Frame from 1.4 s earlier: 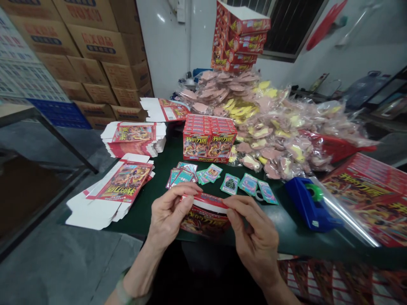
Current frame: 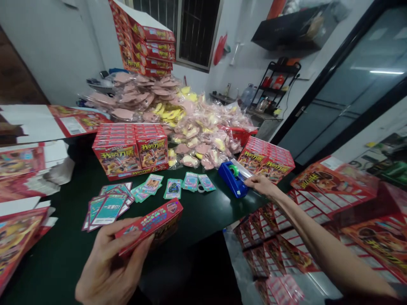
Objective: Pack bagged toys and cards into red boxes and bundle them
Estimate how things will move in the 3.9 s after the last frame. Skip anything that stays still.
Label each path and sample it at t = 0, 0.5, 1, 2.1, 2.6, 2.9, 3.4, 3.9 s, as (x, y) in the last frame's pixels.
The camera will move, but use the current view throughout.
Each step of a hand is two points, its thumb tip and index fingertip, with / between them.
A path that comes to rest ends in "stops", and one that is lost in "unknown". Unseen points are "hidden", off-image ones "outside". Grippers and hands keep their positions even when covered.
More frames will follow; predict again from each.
small red toy box: (151, 229) (151, 228) (154, 227) (159, 229) (163, 220) (135, 241) (163, 213) (198, 216)
piece of clear tape: hidden (246, 190) (249, 207) (161, 233) hidden hidden hidden hidden
left hand: (149, 236)/(140, 235) (152, 235)/(140, 232) (149, 231)/(141, 232) (149, 246)/(163, 225) (157, 223)/(160, 212) (99, 237)/(96, 228) (143, 220)/(140, 208) (148, 152)/(152, 143)
right hand: (245, 181)/(248, 184) (251, 184)/(249, 185) (247, 196)/(248, 203) (160, 235)/(166, 255) (154, 246)/(161, 261) (163, 245)/(165, 233) (186, 212)/(195, 190) (205, 206)/(204, 193)

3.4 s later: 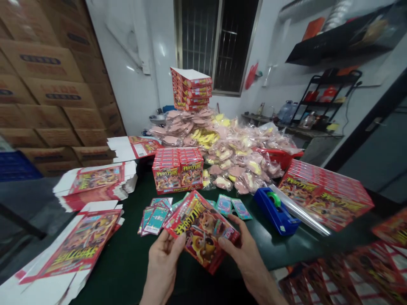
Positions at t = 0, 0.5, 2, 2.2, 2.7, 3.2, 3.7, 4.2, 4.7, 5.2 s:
small red toy box: (200, 230) (234, 242) (208, 135) (202, 141) (199, 147) (197, 150) (190, 154) hidden hidden hidden
left hand: (184, 233)/(182, 221) (190, 172)/(193, 164) (189, 172)/(191, 166) (188, 172)/(191, 165) (187, 171)/(190, 165) (188, 169)/(192, 145) (189, 168)/(190, 155) (184, 168)/(188, 154) (170, 161)/(163, 156) (169, 154)/(163, 152)
right hand: (221, 234)/(229, 213) (241, 233)/(239, 218) (217, 136)/(222, 126) (211, 135)/(212, 129) (209, 141)/(206, 136) (202, 155)/(200, 144) (193, 162)/(194, 150) (186, 170)/(188, 157) (195, 156)/(194, 150) (192, 160)/(196, 152)

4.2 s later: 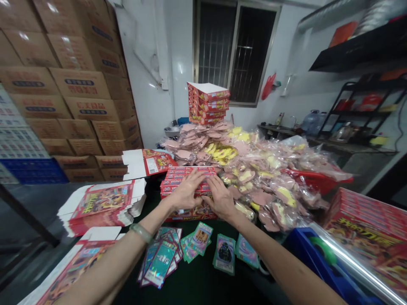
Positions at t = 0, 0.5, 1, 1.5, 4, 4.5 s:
red display carton of boxes: (189, 193) (193, 194) (193, 193) (193, 192) (193, 265) (193, 265)
clear plastic bag: hidden hidden hidden hidden (347, 255) (398, 271)
left hand: (200, 195)/(205, 177) (183, 184)/(176, 176) (183, 176)/(177, 172) (168, 166)/(179, 174) unknown
right hand: (202, 198)/(205, 181) (214, 180)/(211, 171) (210, 184)/(213, 173) unknown

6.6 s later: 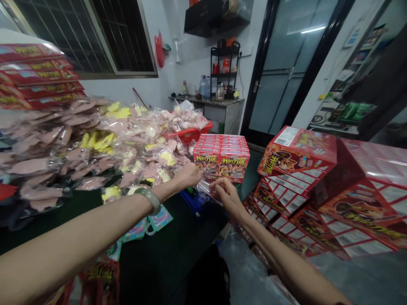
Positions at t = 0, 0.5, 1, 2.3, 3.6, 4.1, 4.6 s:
clear plastic bag: (209, 188) (218, 193) (114, 279) hidden hidden hidden hidden
left hand: (207, 173)/(202, 175) (206, 205)/(193, 224) unknown
right hand: (215, 187)/(209, 188) (206, 182)/(205, 178) (201, 170)/(202, 175) unknown

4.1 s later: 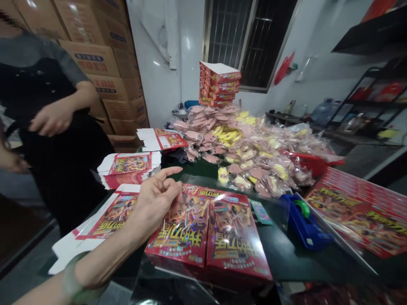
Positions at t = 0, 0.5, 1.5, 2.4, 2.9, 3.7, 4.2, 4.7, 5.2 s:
clear plastic bag: (203, 241) (217, 255) (288, 302) outside outside (208, 240) (211, 224) stops
left hand: (186, 182)/(182, 171) (212, 170)/(215, 157) (266, 146)/(256, 133) (234, 191)/(257, 220) (164, 226)/(156, 202) (186, 190)/(176, 191) (183, 182)/(177, 191) (184, 189)/(177, 194) (185, 189)/(176, 192)

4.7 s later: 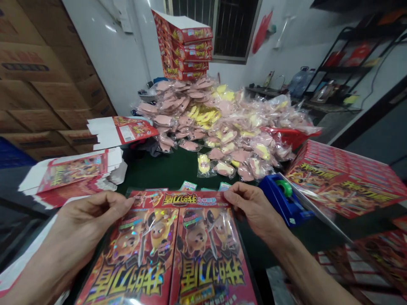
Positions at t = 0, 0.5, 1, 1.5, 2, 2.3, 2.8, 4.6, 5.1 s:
red display carton of boxes: (173, 252) (173, 252) (173, 252) (173, 252) (173, 252) (173, 252) (173, 252) (180, 253) (182, 248)
clear plastic bag: (173, 250) (173, 249) (174, 251) (173, 252) (172, 255) (175, 253) (177, 250) (177, 274) (182, 277)
left hand: (136, 205)/(127, 213) (137, 206)/(126, 211) (134, 208)/(123, 212) (134, 208)/(123, 214) (133, 203)/(124, 213) (133, 201)/(118, 217) (133, 201)/(117, 218) unknown
right hand: (224, 192)/(231, 202) (224, 192)/(230, 200) (223, 189)/(230, 198) (222, 190)/(231, 198) (221, 192)/(233, 198) (222, 194)/(231, 200) (222, 195)/(229, 200) (181, 207)/(176, 194) (173, 212)/(174, 213)

